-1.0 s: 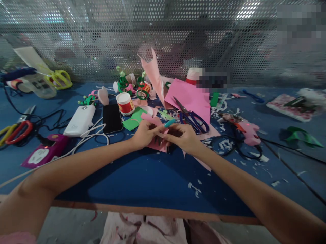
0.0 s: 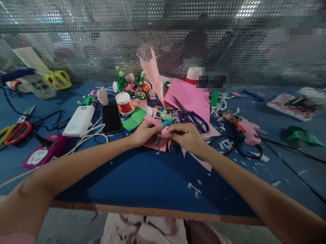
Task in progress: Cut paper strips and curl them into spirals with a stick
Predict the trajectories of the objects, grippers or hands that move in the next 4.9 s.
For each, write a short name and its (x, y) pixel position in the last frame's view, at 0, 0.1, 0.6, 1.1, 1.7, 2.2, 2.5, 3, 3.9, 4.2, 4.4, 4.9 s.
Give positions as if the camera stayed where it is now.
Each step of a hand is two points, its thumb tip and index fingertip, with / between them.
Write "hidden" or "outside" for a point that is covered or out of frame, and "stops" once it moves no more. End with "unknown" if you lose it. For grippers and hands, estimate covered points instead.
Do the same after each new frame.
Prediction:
teal pen-like stick: (165, 127) (165, 127) (169, 135) (164, 126) (162, 126) (170, 144) (169, 133) (164, 125) (163, 125) (167, 131) (167, 134) (157, 120)
pink paper strip: (164, 131) (163, 131) (161, 128) (164, 131) (164, 131) (171, 137) (167, 133) (166, 129) (163, 133) (165, 135) (166, 136) (163, 130)
left hand: (167, 125)/(160, 132) (168, 128)/(162, 134) (174, 137)/(165, 139) (168, 126)/(159, 135) (167, 124)/(157, 135) (175, 142)/(162, 141) (173, 132)/(159, 134) (167, 123)/(158, 129) (166, 125)/(157, 130) (170, 132)/(160, 135) (172, 135)/(159, 137) (162, 121)/(160, 128)
right hand: (164, 134)/(164, 136) (163, 135)/(164, 137) (163, 137)/(172, 140) (161, 137)/(168, 140) (162, 137)/(163, 137) (159, 143)/(170, 145) (158, 141)/(167, 142) (163, 131)/(165, 135) (161, 138)/(167, 139) (162, 135)/(167, 137) (162, 136)/(170, 139) (161, 132)/(164, 135)

